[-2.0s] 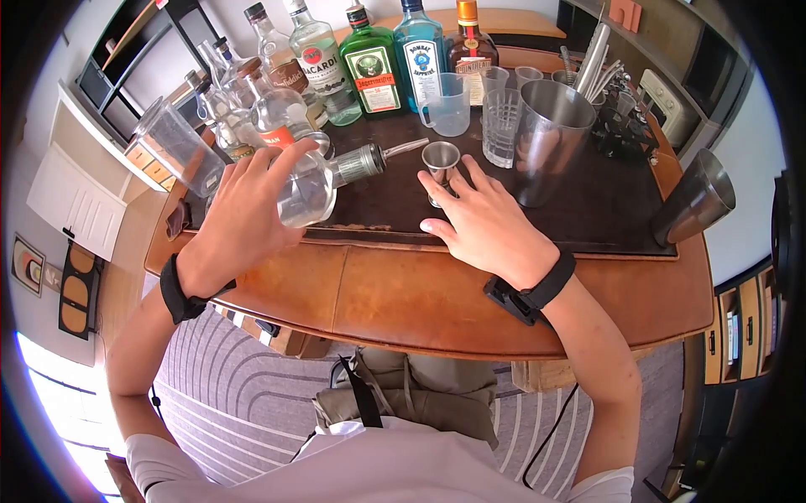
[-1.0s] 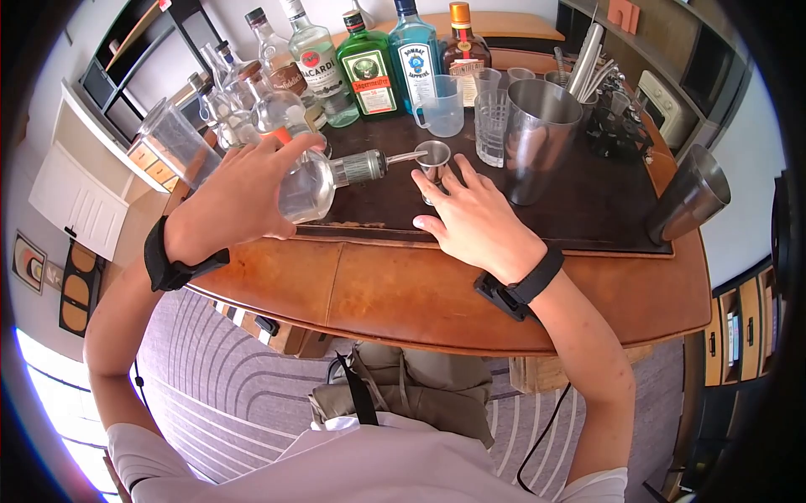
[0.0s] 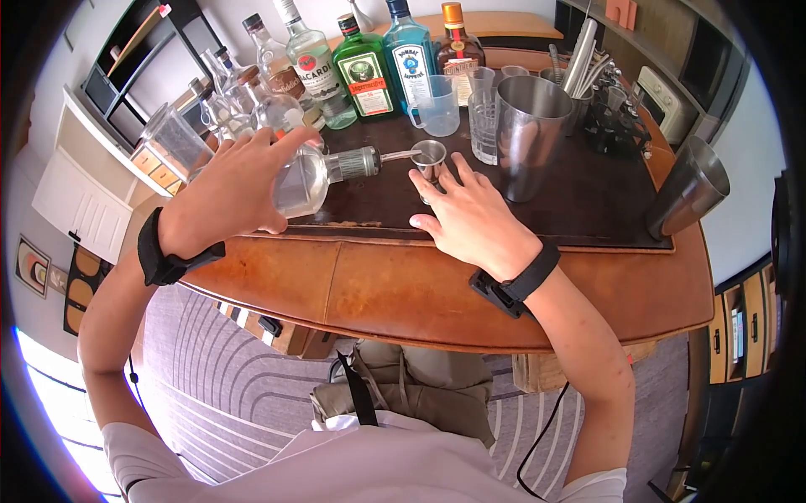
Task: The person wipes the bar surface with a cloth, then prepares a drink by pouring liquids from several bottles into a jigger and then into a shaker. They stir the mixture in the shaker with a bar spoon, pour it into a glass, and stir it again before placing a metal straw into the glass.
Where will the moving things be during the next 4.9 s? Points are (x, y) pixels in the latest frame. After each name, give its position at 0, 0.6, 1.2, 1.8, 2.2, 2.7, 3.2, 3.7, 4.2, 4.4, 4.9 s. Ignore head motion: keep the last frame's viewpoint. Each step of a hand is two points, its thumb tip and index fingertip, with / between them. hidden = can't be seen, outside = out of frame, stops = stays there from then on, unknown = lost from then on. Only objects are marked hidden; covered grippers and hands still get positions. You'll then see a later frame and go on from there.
clear glass liquor bottle: (283, 185) (284, 189) (283, 190) (283, 191) (286, 193) (294, 201) (308, 158) (341, 130) stops
metal pour spout: (392, 156) (392, 160) (392, 158) (392, 159) (393, 159) (396, 154) (360, 40) (314, 30) (322, 36) (314, 41) (315, 41)
left hand: (271, 225)/(310, 136) (274, 228)/(310, 143) (273, 228)/(308, 144) (274, 231)/(307, 146) (277, 237)/(308, 148) (294, 247)/(312, 153) (329, 190)/(302, 101) (370, 130)/(305, 90) (380, 130)/(315, 90) (379, 137)/(316, 95) (375, 138)/(314, 93)

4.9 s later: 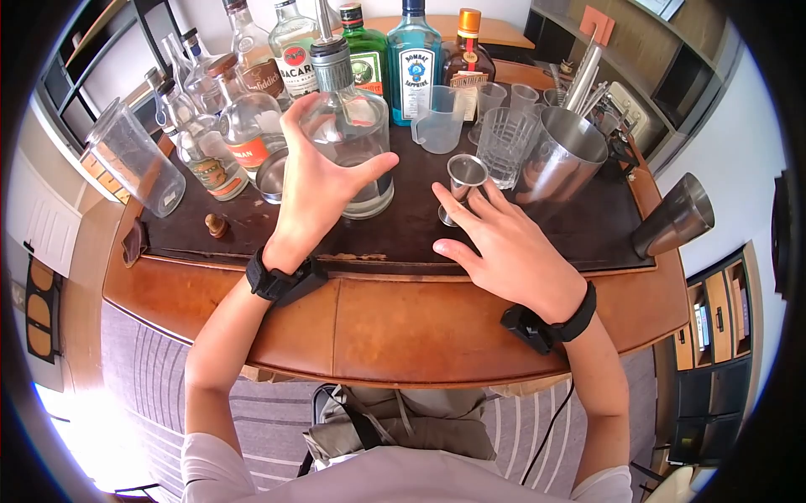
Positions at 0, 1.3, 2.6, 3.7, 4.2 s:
clear glass liquor bottle: (353, 147) (353, 145) (349, 146) (334, 172) (312, 184)
steel jigger: (461, 189) (539, 130) (544, 87) (440, 176) (445, 173)
metal pour spout: (325, 29) (318, 30) (323, 28) (321, 12) (298, 12)
left hand: (390, 159)/(313, 96) (388, 159)/(311, 96) (391, 160)/(314, 97) (374, 196)/(291, 107) (354, 214)/(266, 113)
right hand: (443, 246)/(444, 190) (509, 180)/(523, 102) (559, 146)/(544, 66) (429, 226)/(426, 159) (431, 187)/(435, 170)

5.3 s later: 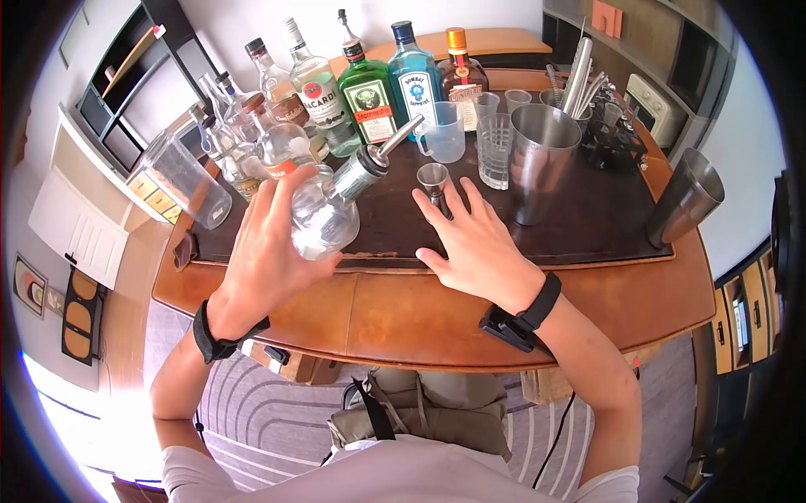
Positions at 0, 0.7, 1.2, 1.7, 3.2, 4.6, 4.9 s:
clear glass liquor bottle: (317, 216) (316, 232) (310, 222) (311, 220) (305, 218) (323, 229) (321, 187)
metal pour spout: (394, 140) (407, 188) (405, 181) (407, 182) (406, 184) (400, 142) (313, 57)
left hand: (326, 252)/(312, 168) (316, 271)/(333, 192) (306, 259)/(329, 179) (302, 258)/(334, 175) (292, 261)/(330, 176) (335, 267)/(334, 176) (342, 203)/(295, 122)

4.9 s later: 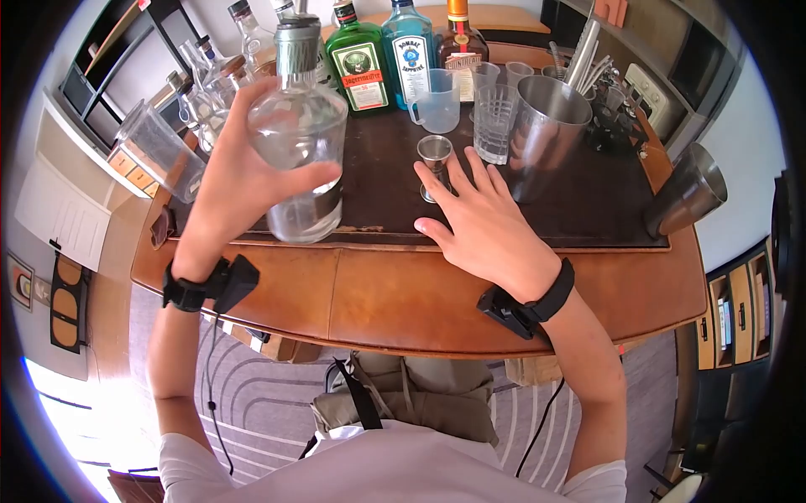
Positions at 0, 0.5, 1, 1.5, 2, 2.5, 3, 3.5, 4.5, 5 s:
clear glass liquor bottle: (301, 153) (336, 131) stops
steel jigger: (435, 166) (432, 165) (432, 164) (440, 142) (480, 78) (511, 49) (542, 46) (550, 47) (508, 44) (420, 159)
metal pour spout: (300, 10) (301, 22) (310, 28) (308, 29) (306, 32) (305, 31) (307, 30) (308, 29) (309, 28) (316, 30)
left hand: (325, 171)/(276, 82) (362, 137)/(300, 82) (371, 140)/(304, 87) stops
right hand: (428, 221)/(427, 164) (424, 217)/(421, 164) (423, 214)/(421, 161) (426, 198)/(430, 138) (462, 130)/(472, 65) (512, 90)/(520, 42) (583, 73)/(546, 44) (584, 75)/(546, 40) (487, 64)/(499, 40) (407, 166)/(431, 158)

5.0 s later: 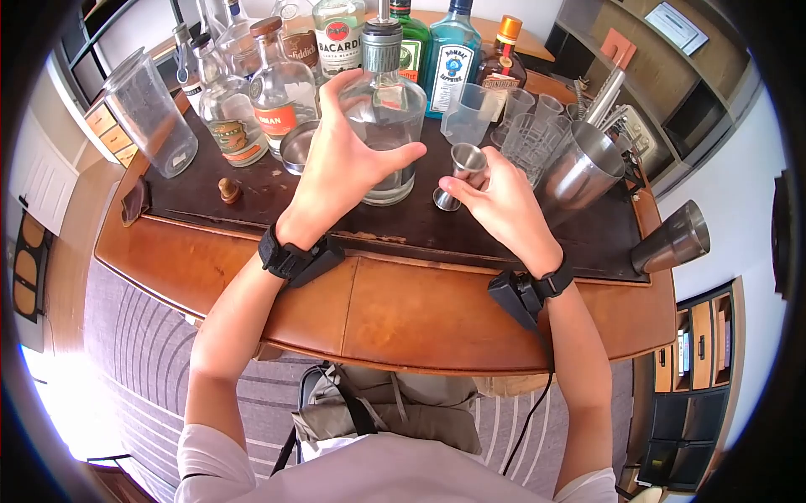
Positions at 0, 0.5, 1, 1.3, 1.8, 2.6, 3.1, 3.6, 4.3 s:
steel jigger: (460, 176) (469, 177) (473, 178) stops
metal pour spout: (384, 13) (388, 9) (382, 8) (382, 8) (378, 6) outside outside (454, 6) (552, 20)
left hand: (415, 151)/(357, 73) (419, 164)/(335, 74) (226, 176)/(209, 160) (298, 77)/(289, 57) (394, 23)/(387, 45) (403, 15)/(406, 14) outside (407, 59)/outside (233, 203)/(229, 183)
right hand: (445, 181)/(467, 176) (463, 197)/(494, 180) (464, 202)/(513, 176) (458, 203)/(509, 173) (456, 202)/(505, 172) (345, 95)/(401, 59) (402, 55)/(432, 23) outside/(449, 8) outside/(557, 37)

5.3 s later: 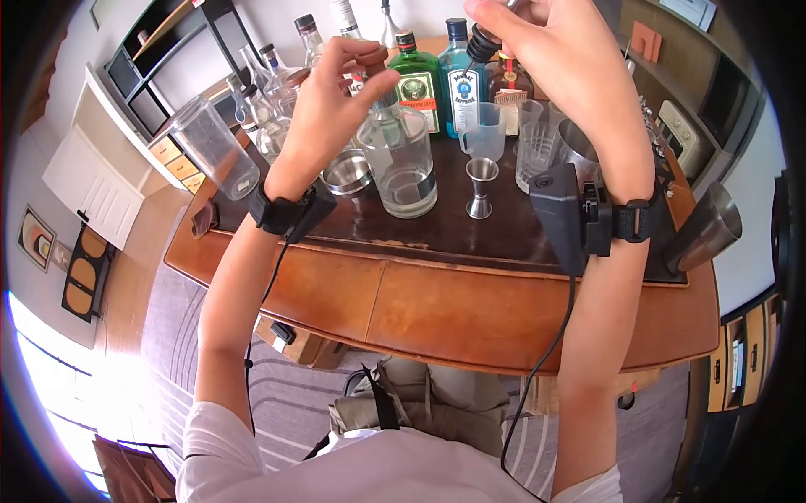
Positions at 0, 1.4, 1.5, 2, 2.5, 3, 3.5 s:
clear glass liquor bottle: (398, 156) (398, 158) (399, 158) (399, 160) (398, 161) (403, 150) (392, 128)
metal pour spout: (492, 31) (497, 51) (498, 52) (493, 56) (494, 54) (510, 33) (495, 46)
left hand: (395, 79)/(373, 49) (411, 105)/(372, 60) (411, 105)/(372, 61) (408, 101)/(371, 61) (406, 101)/(372, 65) (410, 90)/(379, 53) (393, 73)/(365, 45)
right hand: (481, 3)/(511, 40) (496, 6)/(510, 34) (496, 5)/(510, 33) (492, 13)/(509, 40) (494, 11)/(509, 40) (506, 2)/(521, 32) (479, 32)/(499, 49)

